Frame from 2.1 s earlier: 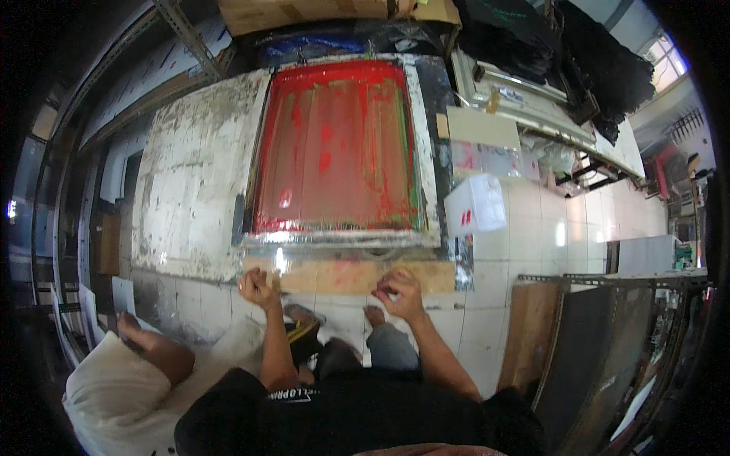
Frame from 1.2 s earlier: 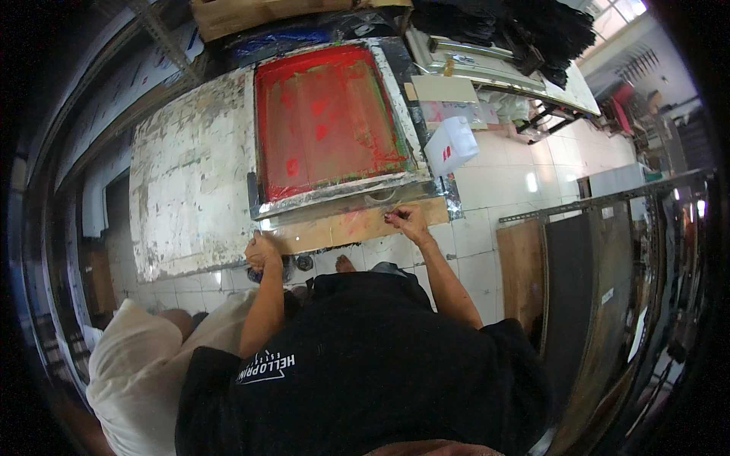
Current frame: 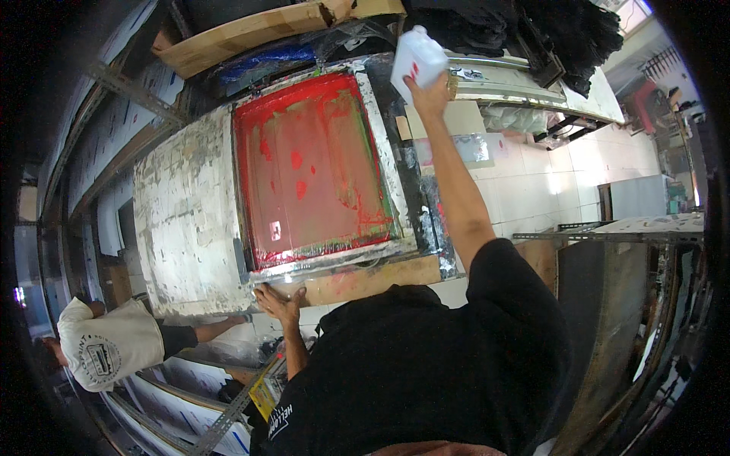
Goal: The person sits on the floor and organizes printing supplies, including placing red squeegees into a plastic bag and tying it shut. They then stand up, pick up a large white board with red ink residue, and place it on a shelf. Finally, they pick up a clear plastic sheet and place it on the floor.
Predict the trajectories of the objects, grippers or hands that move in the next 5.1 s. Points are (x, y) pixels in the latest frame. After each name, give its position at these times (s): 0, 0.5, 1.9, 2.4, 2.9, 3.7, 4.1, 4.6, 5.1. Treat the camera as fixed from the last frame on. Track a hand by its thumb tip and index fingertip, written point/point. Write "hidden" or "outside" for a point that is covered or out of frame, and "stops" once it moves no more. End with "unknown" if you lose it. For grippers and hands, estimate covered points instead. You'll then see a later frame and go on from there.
white plastic jug: (417, 63) (387, 63) stops
beige board with ink-stained plastic film: (449, 132) (449, 132) (446, 137) (452, 131) (475, 166) (474, 189) (475, 198) (548, 273) (501, 310)
yellow ruler: (453, 84) hidden (481, 190) (499, 200) (470, 251) (437, 265) (428, 281) (466, 325) (423, 362)
right hand: (408, 81)/(438, 73) (416, 81)/(446, 74) (472, 131)/(478, 126) (474, 139)/(475, 130) (490, 179)/(493, 173) (471, 219)/(481, 208) (465, 235)/(475, 217) (525, 308)/(539, 298) (479, 343)/(495, 324)

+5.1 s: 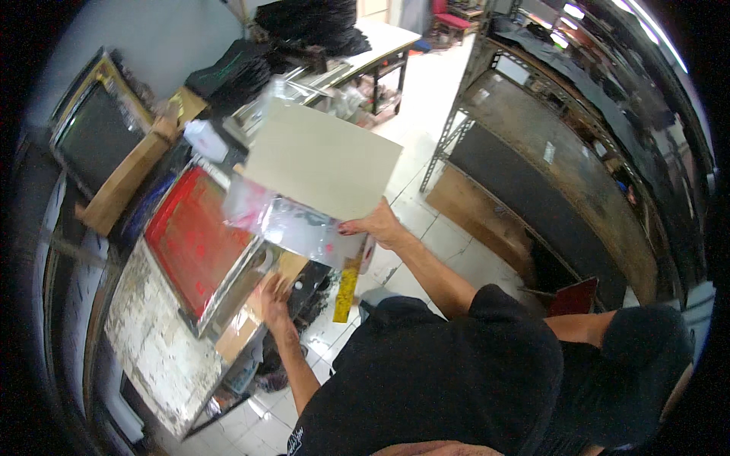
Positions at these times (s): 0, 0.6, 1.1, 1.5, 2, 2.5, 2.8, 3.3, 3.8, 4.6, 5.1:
beige board with ink-stained plastic film: (313, 177) (188, 310) (193, 364) (212, 408) (217, 420) (274, 432) (328, 422) (380, 391) (387, 396) (310, 388) (294, 412)
yellow ruler: (346, 291) (266, 299) (263, 279) (259, 266) (259, 266) (259, 266) (259, 266) (330, 308) (329, 341) (277, 302) hidden
crumpled clear tape: (264, 180) (264, 180) (264, 180) (262, 183) (293, 186) (286, 267) (340, 311) (343, 314) (345, 317) (303, 351) (260, 382)
left hand: (280, 297)/(271, 278) (243, 324)/(225, 321) (245, 369)/(236, 362) (258, 407)/(250, 399) (258, 417)/(250, 411) (303, 418)/(298, 423) (343, 405)/(344, 411) (390, 381)/(396, 386) (395, 380)/(400, 384) (330, 380)/(331, 381) (324, 414)/(319, 415)
right hand: (349, 223)/(346, 201) (244, 306)/(225, 293) (244, 251)/(226, 247) (269, 183)/(266, 178) (303, 186)/(304, 186) (286, 265)/(281, 268) (341, 312)/(338, 308) (344, 289)/(343, 281) (346, 319)/(345, 316) (257, 295)/(254, 288) (258, 385)/(261, 383)

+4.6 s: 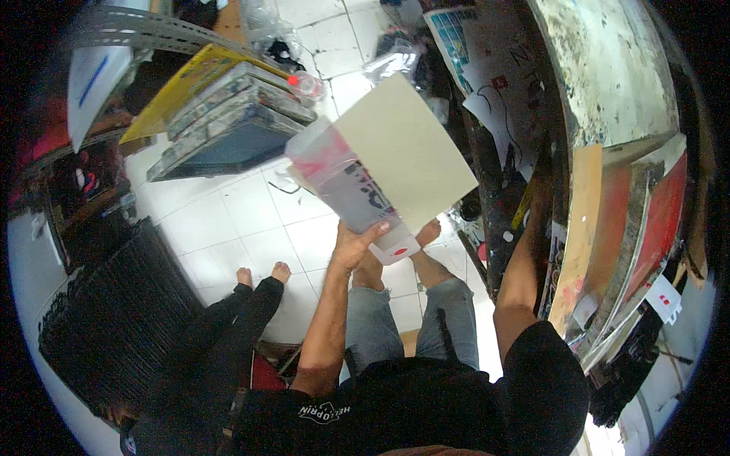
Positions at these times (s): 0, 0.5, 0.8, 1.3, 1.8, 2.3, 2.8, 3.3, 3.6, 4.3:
beige board with ink-stained plastic film: (382, 165) (382, 183) (346, 208) (295, 102) outside outside hidden hidden hidden hidden
crumpled clear tape: (446, 196) (498, 169) (540, 124) outside hidden hidden hidden hidden hidden hidden
left hand: (385, 227)/(376, 210) (355, 276)/(340, 215) (298, 296)/(294, 232) (205, 153)/(224, 114) (265, 5)/(303, 11) outside unknown
right hand: (537, 168)/(543, 168) (504, 171)/(483, 148) (567, 107)/(520, 79) outside unknown

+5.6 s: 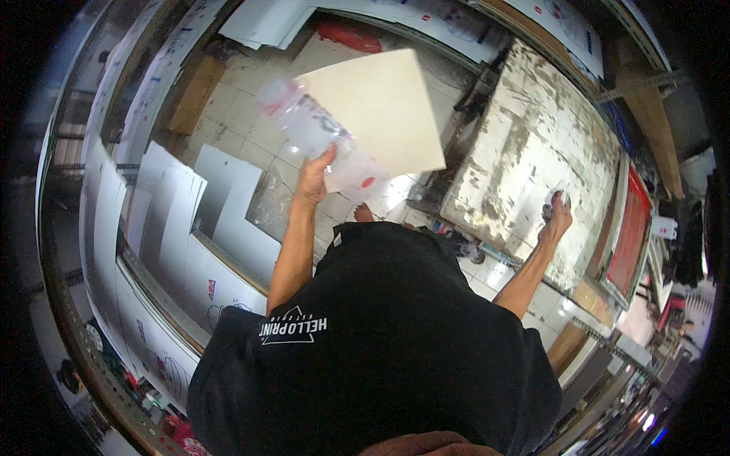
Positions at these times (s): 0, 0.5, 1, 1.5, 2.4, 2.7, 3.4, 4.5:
beige board with ink-stained plastic film: (359, 120) (345, 86) (284, 80) (257, 67) (353, 52) (358, 48) (358, 48) (348, 29)
crumpled clear tape: (560, 199) (524, 146) (472, 89) (412, 42) (395, 71) (406, 84) (421, 78) (407, 51)
left hand: (330, 149)/(336, 140) (303, 129)/(325, 115) (249, 118)/(268, 104) (249, 90)/(250, 88) (334, 56)/(317, 51) (330, 54)/(328, 57) (373, 42)/(372, 39) (353, 34)/(353, 31)
right hand: (556, 193)/(555, 192) (362, 127)/(369, 103) (318, 116)/(320, 90) (396, 48)/(401, 50) (386, 70)/(390, 72) (399, 85)/(401, 88) (415, 81)/(418, 81) (404, 53)/(406, 54)

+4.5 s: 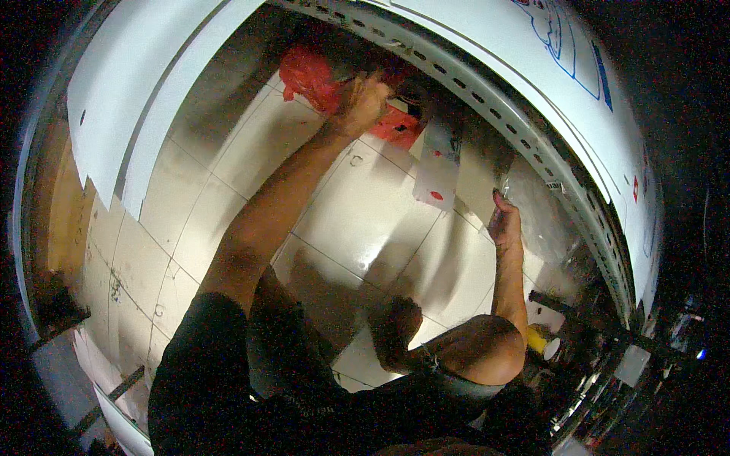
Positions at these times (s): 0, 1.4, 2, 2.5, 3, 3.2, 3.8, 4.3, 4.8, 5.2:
crumpled clear tape: (503, 189) (374, 248) hidden hidden hidden hidden hidden hidden hidden hidden
red plastic bag: (342, 95) (354, 104) stops
left hand: (386, 104)/(386, 95) (393, 249)/(369, 218) unknown
right hand: (499, 196)/(497, 191) (388, 288)/(383, 210) unknown

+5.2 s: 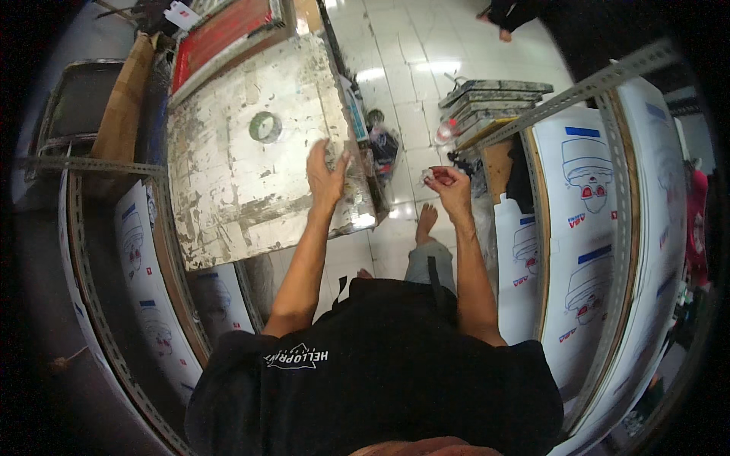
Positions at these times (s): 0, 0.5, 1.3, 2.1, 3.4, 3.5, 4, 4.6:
crumpled clear tape: (429, 177) (424, 166) (385, 157) hidden hidden hidden hidden hidden
left hand: (346, 152)/(326, 141) (355, 150)/(323, 145) (348, 151)/(312, 152) (347, 151)/(325, 144) (355, 156)/(336, 165) (378, 152)/(364, 165) (460, 132)/(465, 139) (449, 172)/(454, 175)
right hand: (428, 180)/(430, 171) (421, 168)/(425, 163) (381, 156)/(386, 157) (414, 178)/(419, 177) (433, 49)/(434, 50) (414, 40)/(414, 41) (356, 49)/(357, 53) (375, 225)/(367, 238)

